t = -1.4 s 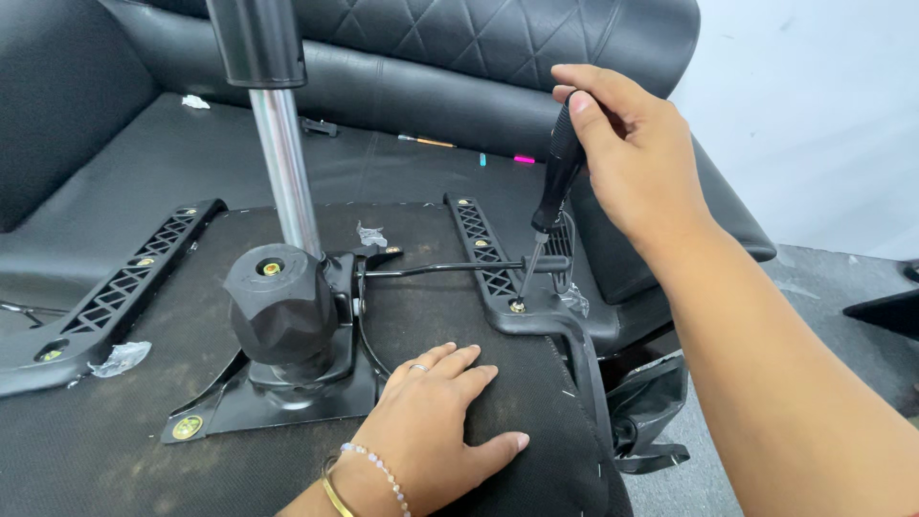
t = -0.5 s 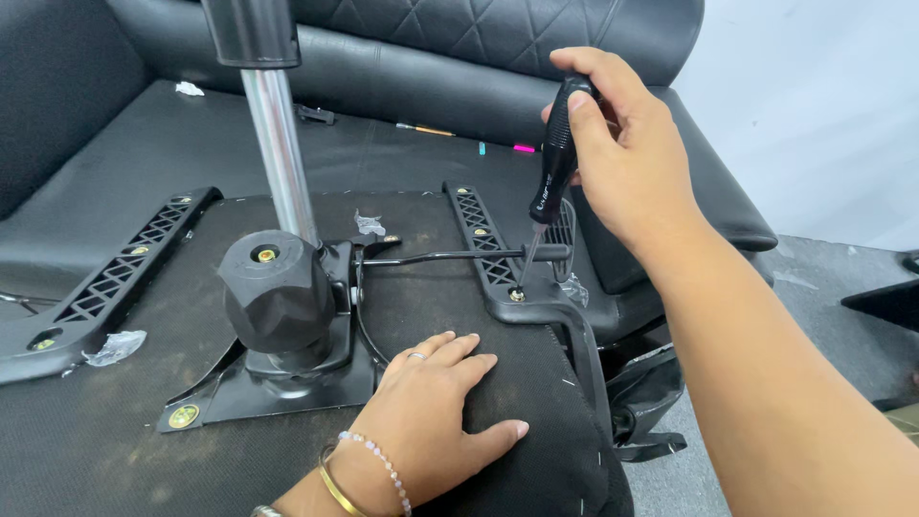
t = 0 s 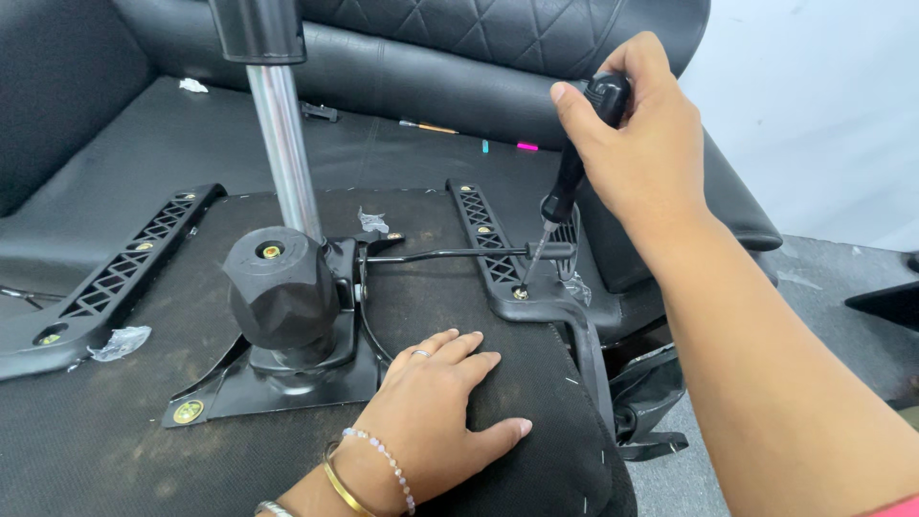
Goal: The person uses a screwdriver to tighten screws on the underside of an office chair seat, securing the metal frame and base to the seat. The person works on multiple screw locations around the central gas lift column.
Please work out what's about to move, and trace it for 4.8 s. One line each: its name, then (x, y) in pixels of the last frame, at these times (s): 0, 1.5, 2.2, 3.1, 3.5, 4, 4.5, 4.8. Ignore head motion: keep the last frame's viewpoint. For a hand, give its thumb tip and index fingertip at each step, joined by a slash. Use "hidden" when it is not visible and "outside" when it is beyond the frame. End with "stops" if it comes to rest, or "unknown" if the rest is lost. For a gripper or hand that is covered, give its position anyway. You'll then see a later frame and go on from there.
right hand: (565, 96)/(605, 92) (546, 98)/(568, 76) (577, 80)/(547, 57) (596, 80)/(564, 62) (547, 87)/(585, 90) (592, 79)/(560, 58) (551, 93)/(603, 81) (566, 74)/(560, 65)

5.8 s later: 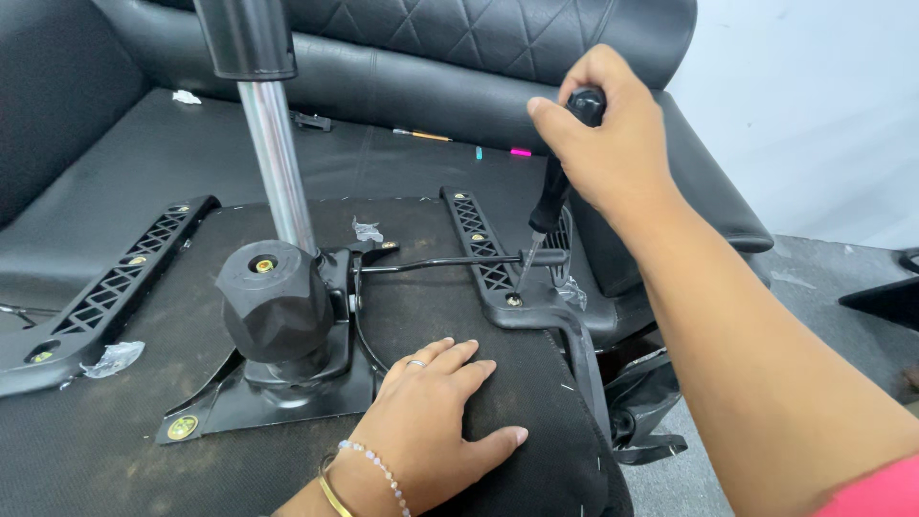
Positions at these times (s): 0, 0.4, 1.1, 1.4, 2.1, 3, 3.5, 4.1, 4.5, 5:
right hand: (530, 103)/(572, 98) (603, 46)/(567, 95) (599, 80)/(566, 75) (566, 110)/(543, 86) (549, 152)/(583, 89) (568, 107)/(565, 78) (565, 134)/(545, 88) (539, 136)/(575, 95) (549, 138)/(600, 94) (583, 96)/(546, 77)

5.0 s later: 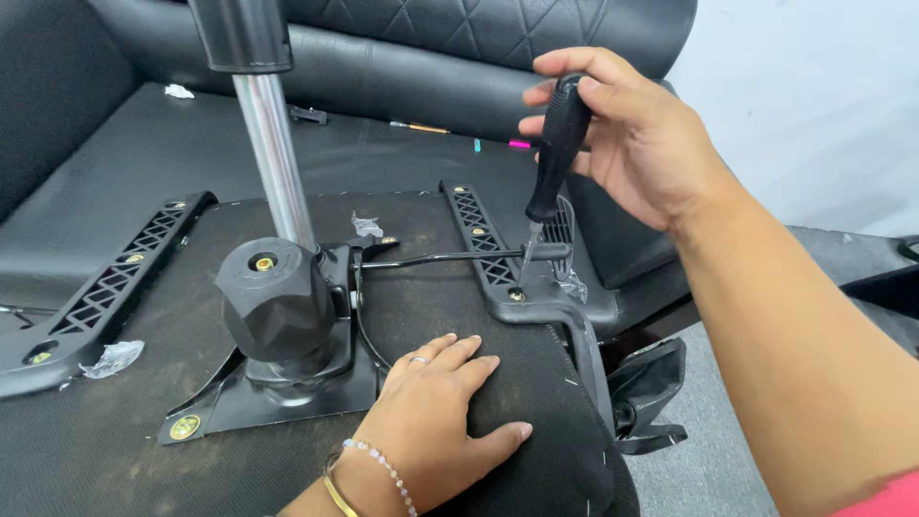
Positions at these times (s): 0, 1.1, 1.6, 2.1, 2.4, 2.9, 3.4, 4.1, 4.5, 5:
black-handled screwdriver: (550, 175) (545, 173) (539, 181) (557, 178) (564, 179) (549, 185) (519, 173) (567, 178) (554, 179) (541, 176)
left hand: (520, 437)/(493, 357) (520, 439)/(493, 356) (520, 441)/(492, 358) (522, 439)/(494, 357) (522, 437)/(494, 356) (523, 441)/(495, 359) (520, 438)/(494, 358) (520, 441)/(493, 359) (519, 438)/(494, 355) (536, 426)/(509, 318)
right hand: (589, 84)/(551, 65) (559, 79)/(531, 73) (540, 95)/(536, 84) (549, 101)/(561, 108) (576, 46)/(551, 72) (582, 16)/(551, 92) (513, 99)/(491, 63) (560, 122)/(604, 92) (531, 124)/(549, 79) (547, 94)/(527, 96)

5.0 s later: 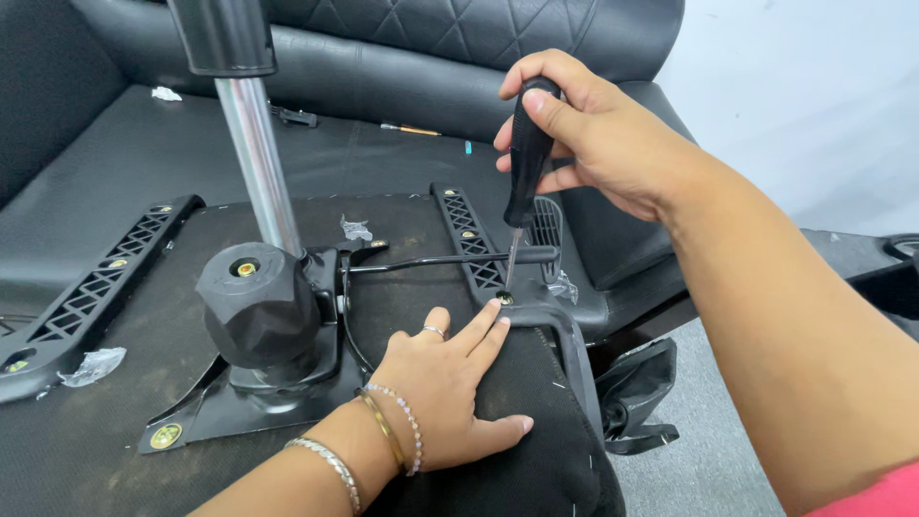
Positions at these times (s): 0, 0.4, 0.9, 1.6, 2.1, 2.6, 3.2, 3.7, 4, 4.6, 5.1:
black-handled screwdriver: (524, 180) (528, 178) (544, 180) (519, 182) (542, 186) (549, 185) (536, 184) (543, 184) (538, 182) (548, 187) (542, 183)
left hand: (522, 429)/(495, 321) (511, 402)/(495, 303) (510, 404)/(498, 308) stops
right hand: (527, 99)/(509, 100) (530, 104)/(514, 98) (538, 100)/(560, 95) (515, 156)/(522, 100) (525, 152)/(550, 95) (555, 134)/(550, 104) (538, 102)/(550, 73) (562, 116)/(544, 94) (551, 114)/(536, 101) (537, 110)/(567, 129) (540, 114)/(544, 116)

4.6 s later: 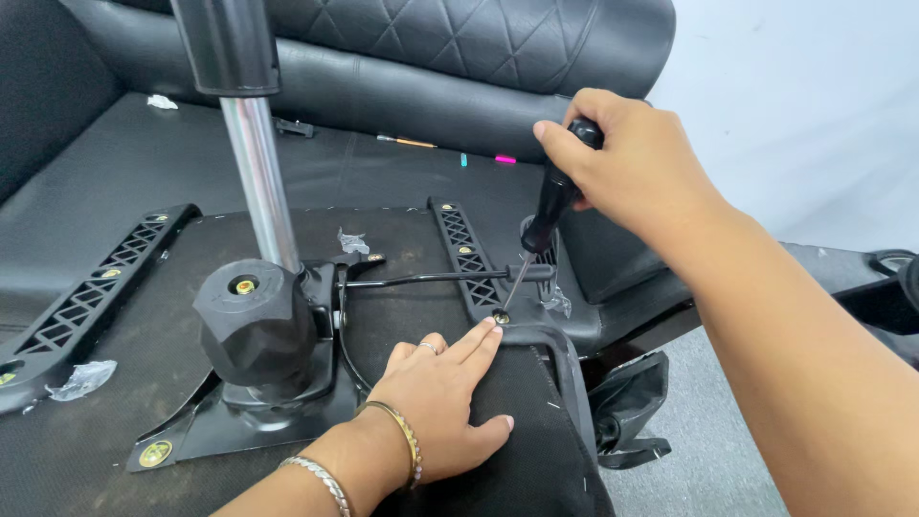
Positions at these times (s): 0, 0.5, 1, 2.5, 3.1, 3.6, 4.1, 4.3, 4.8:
black-handled screwdriver: (550, 208) (543, 203) (535, 200) (541, 204) (540, 204) (550, 209) (534, 208) (530, 201) (542, 199)
right hand: (540, 132)/(569, 151) (543, 136)/(546, 137) (537, 124)/(521, 108) (525, 138)/(560, 136) (544, 119)/(523, 104) (541, 130)/(565, 132) (555, 108)/(522, 123) (543, 119)/(512, 117) (527, 116)/(557, 117)

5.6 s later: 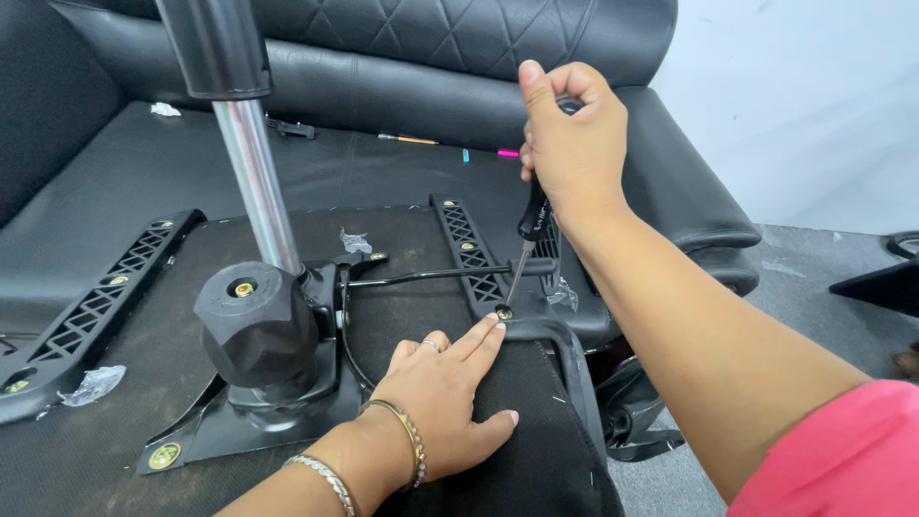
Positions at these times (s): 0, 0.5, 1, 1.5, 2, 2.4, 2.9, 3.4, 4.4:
black-handled screwdriver: (541, 197) (520, 194) (523, 195) (537, 196) (550, 200) (533, 201) (529, 194) (541, 202) (498, 207)
right hand: (525, 63)/(539, 102) (533, 89)/(500, 99) (505, 105)/(512, 105) (557, 118)/(535, 99) (548, 134)/(588, 118) (553, 80)/(522, 112) (534, 119)/(520, 106) (527, 113)/(578, 103) (489, 150)/(468, 142)

